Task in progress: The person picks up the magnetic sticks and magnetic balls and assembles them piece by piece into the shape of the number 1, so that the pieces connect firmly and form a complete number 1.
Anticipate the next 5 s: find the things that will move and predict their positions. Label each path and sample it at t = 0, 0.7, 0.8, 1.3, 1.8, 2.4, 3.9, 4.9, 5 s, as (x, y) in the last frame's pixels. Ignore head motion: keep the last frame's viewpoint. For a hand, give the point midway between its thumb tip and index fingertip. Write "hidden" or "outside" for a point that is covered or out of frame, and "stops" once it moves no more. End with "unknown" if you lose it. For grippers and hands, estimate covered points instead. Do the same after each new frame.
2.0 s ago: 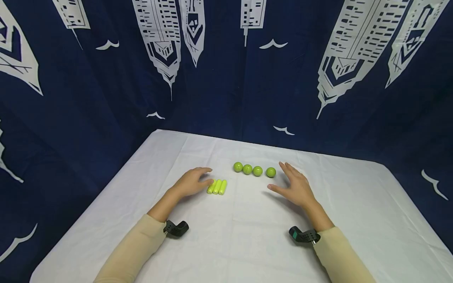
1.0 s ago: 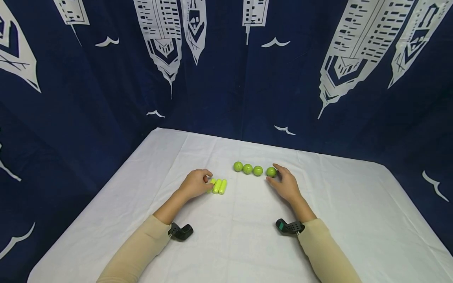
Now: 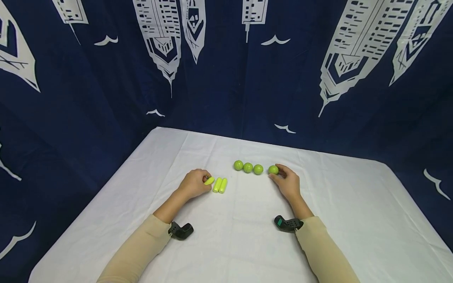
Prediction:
yellow-green magnetic stick: (210, 181) (214, 173) (217, 173) (230, 174) (240, 179) (251, 182) (263, 192) stops
green magnetic ball: (273, 170) (278, 173) (278, 172) (278, 174) (278, 173) (279, 173) (270, 178) stops
left hand: (215, 183) (221, 174) (224, 174) (236, 175) (247, 178) (258, 181) (270, 191) stops
right hand: (278, 170) (283, 172) (283, 173) (284, 174) (283, 174) (283, 174) (275, 178) stops

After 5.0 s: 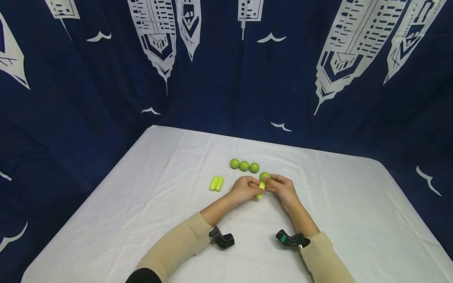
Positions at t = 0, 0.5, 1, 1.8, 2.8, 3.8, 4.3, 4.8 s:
yellow-green magnetic stick: (260, 190) (262, 190) (263, 190) (265, 190) (267, 183) (268, 179) stops
green magnetic ball: (265, 177) (265, 176) (265, 177) (266, 178) (268, 171) (269, 168) stops
left hand: (268, 188) (269, 187) (270, 188) (271, 189) (246, 185) (247, 165) (256, 159) (261, 157)
right hand: (270, 177) (271, 184) (268, 186) (269, 187) (271, 179) (273, 175) stops

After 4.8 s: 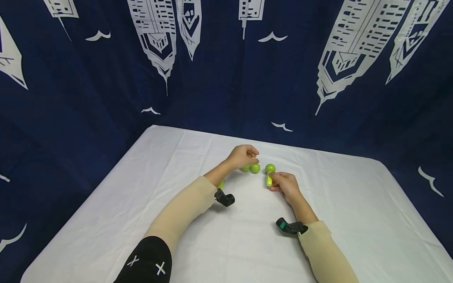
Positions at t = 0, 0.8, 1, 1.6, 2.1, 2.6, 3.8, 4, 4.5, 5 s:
green magnetic ball: (255, 168) (256, 167) (256, 167) (255, 164) (257, 170) (258, 177) (268, 190) stops
left hand: (262, 158) (262, 167) (263, 167) (263, 164) (264, 169) (266, 177) (274, 191) stops

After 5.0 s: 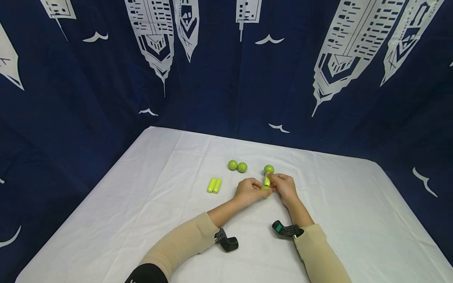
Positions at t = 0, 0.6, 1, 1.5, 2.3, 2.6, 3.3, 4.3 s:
left hand: (272, 191) (272, 190) (271, 190) (271, 189) (271, 187) (271, 187) (268, 190) (231, 177)
right hand: (273, 177) (272, 178) (272, 178) (274, 179) (273, 184) (272, 186) (271, 187) (271, 183)

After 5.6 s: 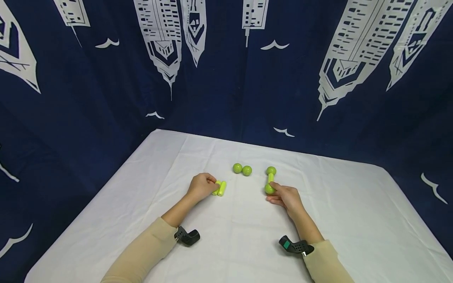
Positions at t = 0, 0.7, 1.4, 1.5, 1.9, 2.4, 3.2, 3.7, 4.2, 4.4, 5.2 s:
yellow-green magnetic stick: (217, 187) (215, 186) (220, 185) (222, 186) (230, 189) (244, 195) (258, 202) (263, 203) (266, 202) stops
left hand: (222, 184) (220, 187) (225, 183) (227, 184) (235, 188) (250, 193) (264, 199) (269, 201) (271, 200) stops

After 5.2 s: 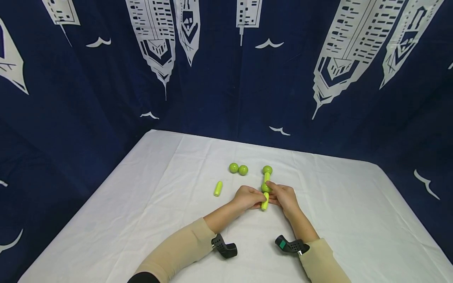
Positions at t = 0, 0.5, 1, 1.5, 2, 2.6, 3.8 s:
right hand: (272, 186) (272, 186) (272, 186) (272, 186) (272, 186) (273, 193) (271, 198)

